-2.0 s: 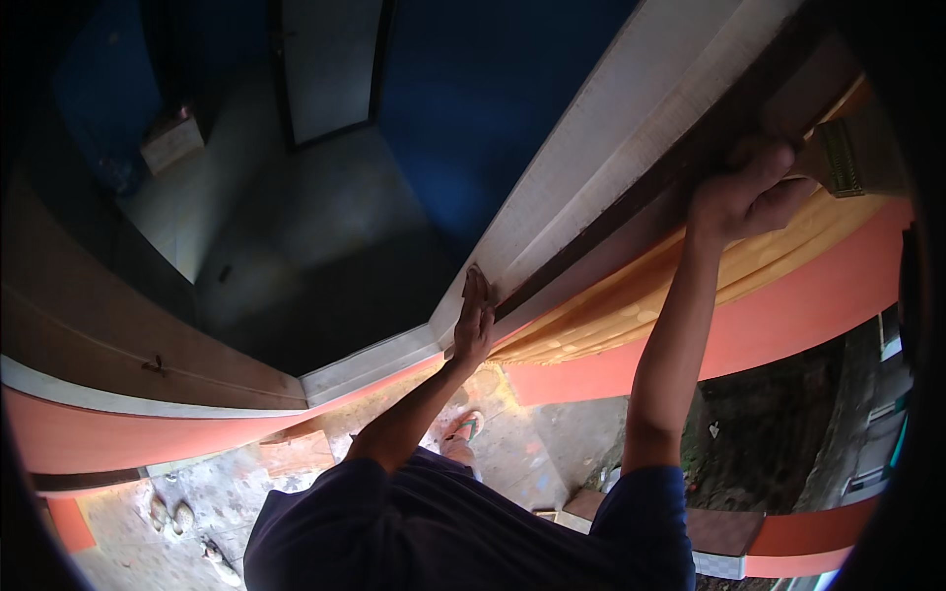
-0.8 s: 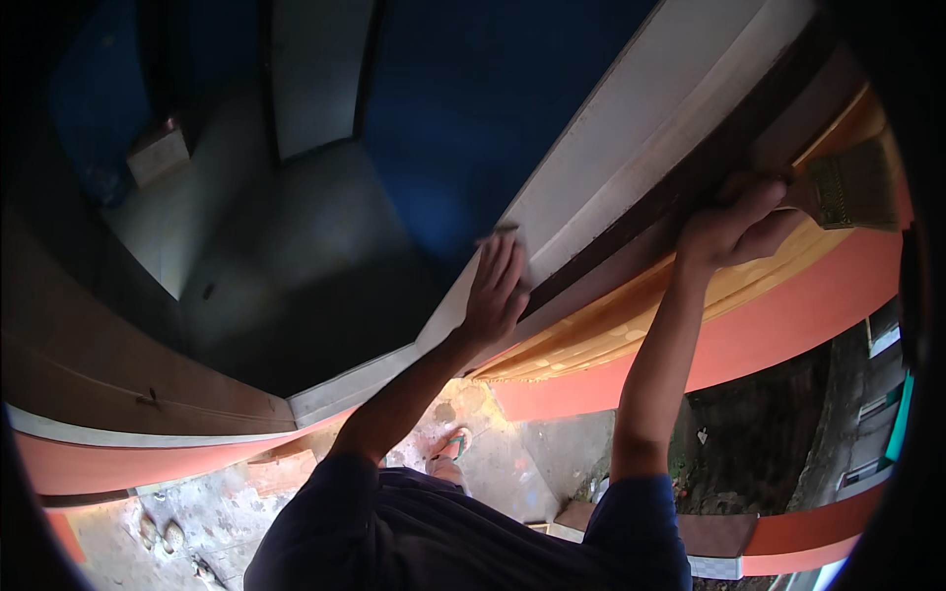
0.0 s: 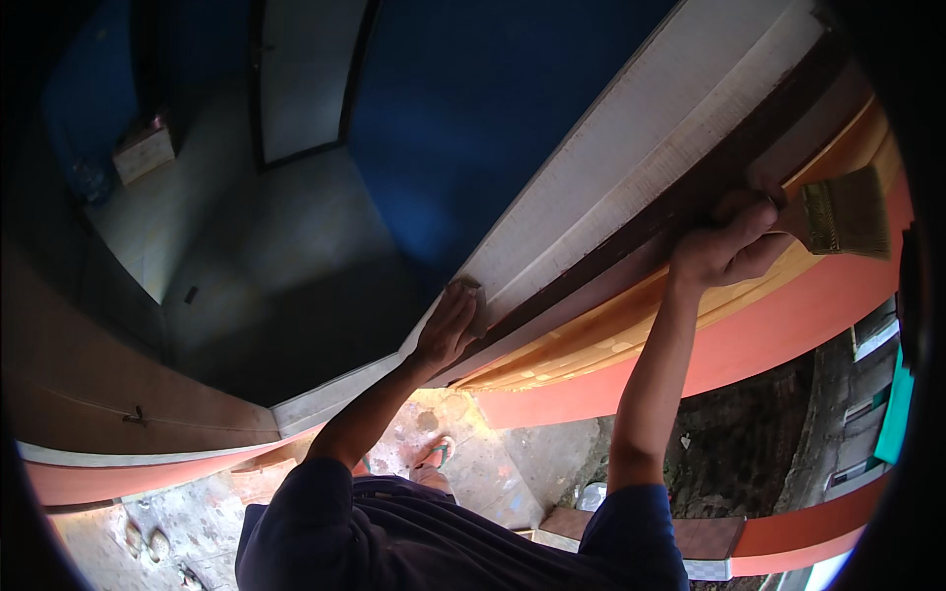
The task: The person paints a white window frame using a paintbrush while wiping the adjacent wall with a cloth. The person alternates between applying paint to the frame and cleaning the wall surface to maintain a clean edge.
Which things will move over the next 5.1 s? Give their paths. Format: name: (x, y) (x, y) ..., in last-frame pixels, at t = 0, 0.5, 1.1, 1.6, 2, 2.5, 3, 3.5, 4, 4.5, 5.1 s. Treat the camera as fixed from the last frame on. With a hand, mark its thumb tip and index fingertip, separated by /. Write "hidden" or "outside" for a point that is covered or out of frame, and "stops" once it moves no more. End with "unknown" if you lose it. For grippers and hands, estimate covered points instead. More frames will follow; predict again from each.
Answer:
folded brown sandpaper: (470, 297) (463, 299) (477, 284) (477, 283) (472, 292) (477, 303) (469, 299) (485, 285) (490, 271) (475, 293) (475, 315)
left hand: (478, 330)/(480, 301) (469, 314)/(473, 294) (488, 312)/(484, 282) (487, 317)/(487, 288) (483, 319)/(484, 291) (481, 324)/(484, 298) (477, 319)/(478, 289) (488, 304)/(489, 273) (492, 291)/(493, 258) (483, 312)/(485, 280) (479, 334)/(481, 306)

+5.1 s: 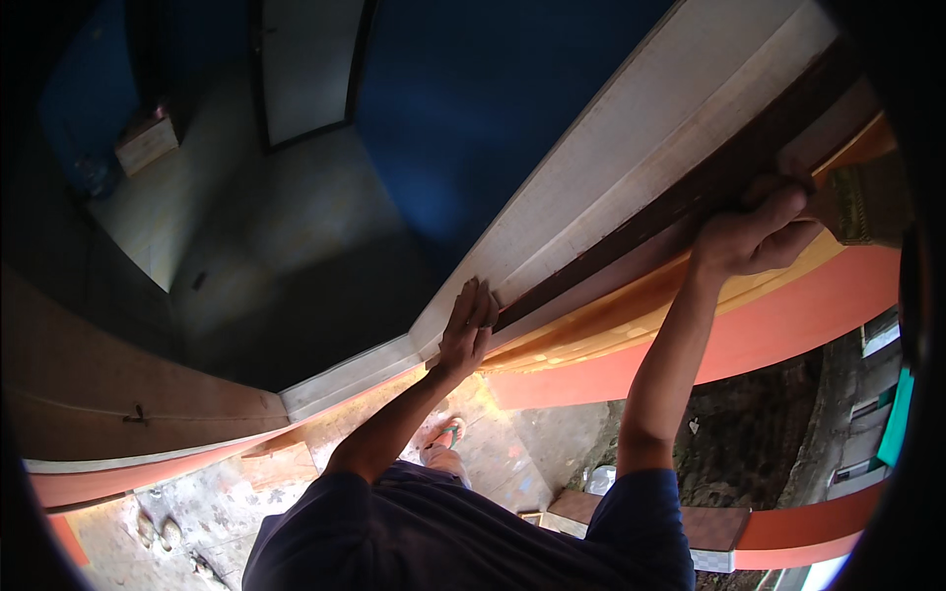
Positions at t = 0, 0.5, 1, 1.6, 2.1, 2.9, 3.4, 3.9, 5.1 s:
wooden-handled paintbrush: (838, 204) (838, 207) (838, 207) (839, 206) (838, 208) (838, 207) (838, 207) (833, 187) (468, 259)
folded brown sandpaper: (486, 297) (483, 288) (481, 287) (457, 300) (458, 279) (477, 257) (443, 311) (473, 278) (330, 419)
left hand: (491, 316)/(493, 287) (492, 308)/(492, 278) (490, 309)/(489, 276) (471, 312)/(460, 282) (474, 294)/(461, 262) (492, 279)/(479, 248) (453, 311)/(442, 289) (477, 300)/(472, 270) (332, 423)/(338, 414)
right hand: (807, 195)/(784, 170) (809, 196)/(790, 174) (809, 197)/(786, 169) (809, 197)/(787, 166) (808, 197)/(791, 170) (806, 193)/(784, 176) (808, 198)/(789, 175) (786, 187)/(783, 162) (456, 289)/(437, 298)

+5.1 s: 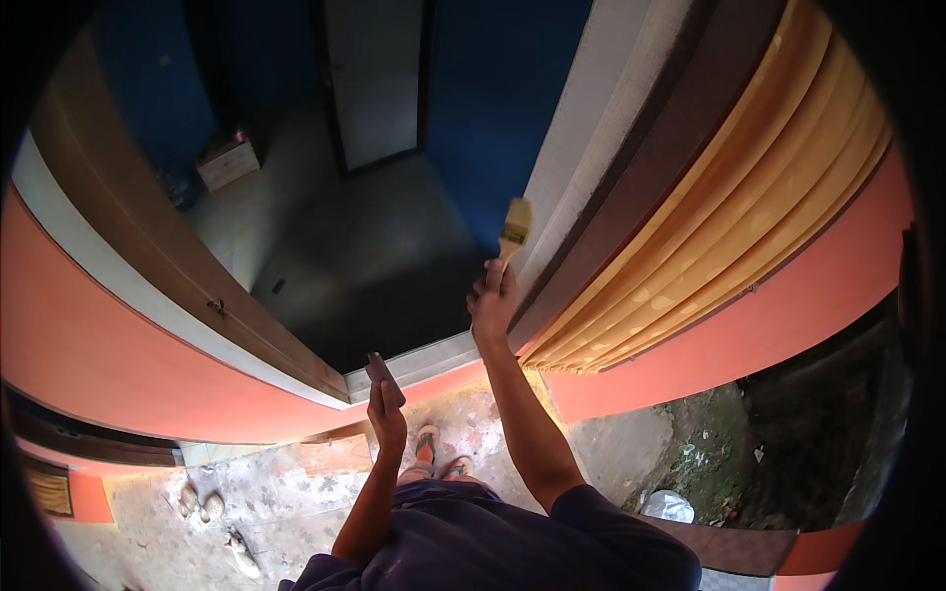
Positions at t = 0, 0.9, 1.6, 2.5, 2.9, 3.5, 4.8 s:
wooden-handled paintbrush: (511, 239) (502, 331) (491, 300) (501, 279) (512, 240) (507, 260) (497, 348)
folded brown sandpaper: (384, 380) (364, 342) (356, 334) (344, 339) (339, 349) (337, 351) (381, 344)
left hand: (384, 381)/(393, 378) (364, 347)/(372, 349) (353, 336)/(359, 329) (338, 345)/(347, 347) (337, 354)/(344, 352) (334, 354)/(342, 350) (382, 356)/(379, 354)
right hand: (501, 265)/(486, 274) (500, 331)/(488, 340) (486, 303)/(476, 316) (493, 284)/(481, 291) (488, 258)/(481, 270) (484, 272)/(480, 282) (490, 346)/(483, 359)

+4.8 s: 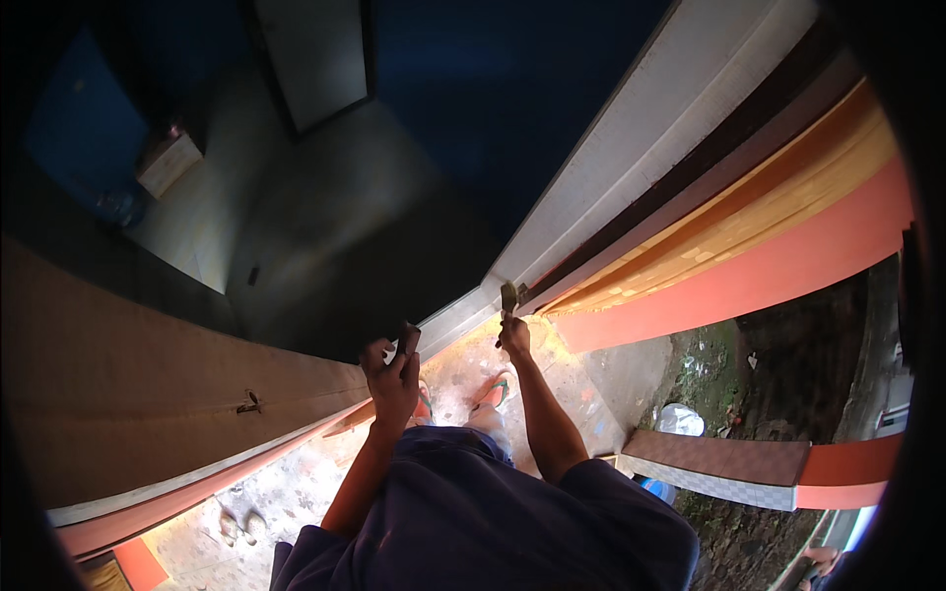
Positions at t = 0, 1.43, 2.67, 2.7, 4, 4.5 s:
wooden-handled paintbrush: (508, 306) (492, 304) (762, 227) (764, 228) (763, 222) (762, 219)
folded brown sandpaper: (405, 346) (443, 355) (540, 215) (546, 203) (536, 219) (560, 201)
left hand: (411, 357)/(406, 357) (420, 347)/(444, 328) (559, 233)/(546, 205) (563, 227)/(550, 197) (561, 243)/(538, 213) (594, 234)/(552, 197)
right hand: (502, 306)/(496, 320) (462, 347)/(480, 335) (763, 196)/(742, 172) (764, 199)/(743, 174) (764, 199)/(745, 167) (763, 197)/(735, 168)

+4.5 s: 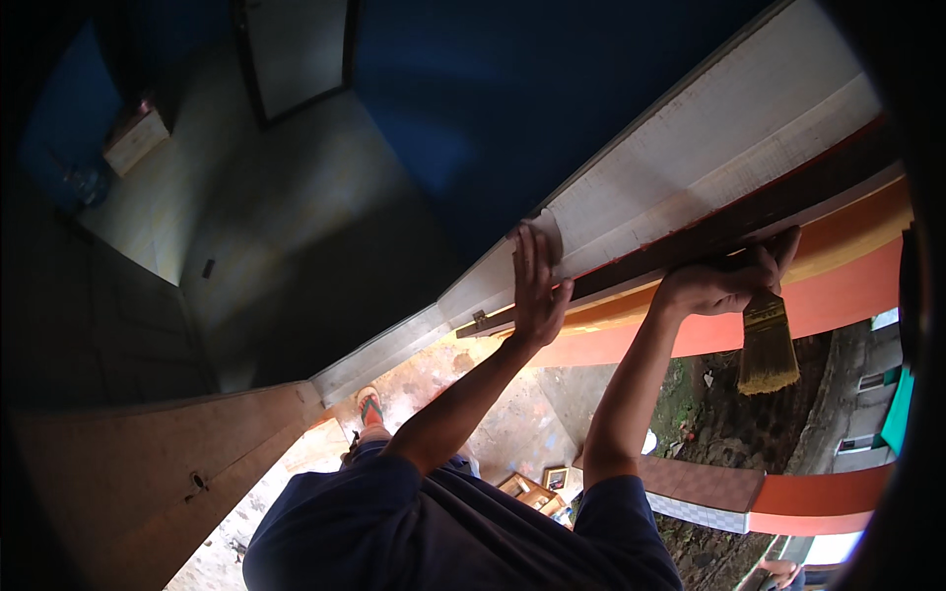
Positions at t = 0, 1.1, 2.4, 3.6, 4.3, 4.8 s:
wooden-handled paintbrush: (764, 310) (759, 313) (757, 301) (755, 299) (753, 299) (745, 291)
folded brown sandpaper: (544, 236) (491, 256) (498, 256) (539, 213) (508, 240) (514, 244)
left hand: (576, 278)/(535, 230) (509, 264)/(496, 237) (504, 266)/(501, 242) (533, 232)/(532, 203) (517, 248)/(514, 221) (522, 252)/(520, 222)
right hand: (773, 293)/(748, 247) (772, 292)/(748, 248) (766, 290)/(748, 235) (766, 284)/(752, 242) (765, 282)/(751, 241) (759, 268)/(746, 241)

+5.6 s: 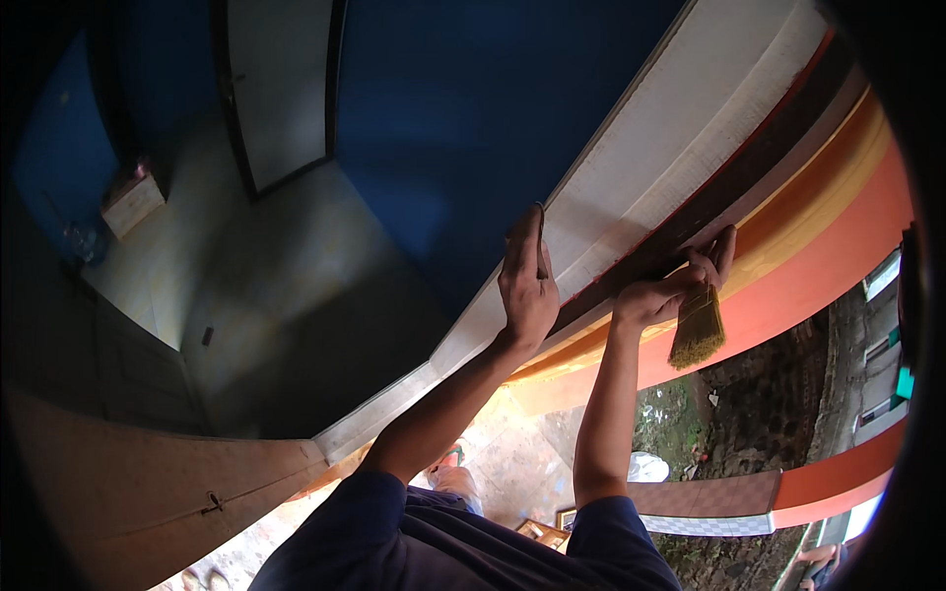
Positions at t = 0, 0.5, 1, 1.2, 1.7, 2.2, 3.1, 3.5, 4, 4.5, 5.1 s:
wooden-handled paintbrush: (698, 298) (698, 297) (697, 299) (694, 300) (696, 298) (690, 300) (455, 317) (511, 245) (592, 123) (509, 207) (473, 261)
folded brown sandpaper: (538, 228) (555, 203) (576, 169) (535, 219) (552, 210) (533, 222) (426, 367) (410, 374) (411, 379) (400, 385) (377, 405)
left hand: (534, 254)/(530, 221) (550, 229)/(544, 194) (570, 194)/(565, 157) (541, 230)/(538, 195) (549, 232)/(544, 194) (534, 243)/(529, 207) (428, 369)/(423, 349) (415, 379)/(410, 358) (416, 383)/(410, 364) (405, 389)/(399, 368) (382, 407)/(377, 390)
right hand: (706, 280)/(690, 254) (705, 276)/(691, 251) (704, 276)/(691, 250) (704, 276)/(691, 251) (705, 276)/(690, 250) (701, 273)/(689, 251) (444, 296)/(430, 304) (472, 245)/(456, 249) (533, 131)/(510, 134) (469, 219)/(453, 222) (442, 274)/(434, 272)

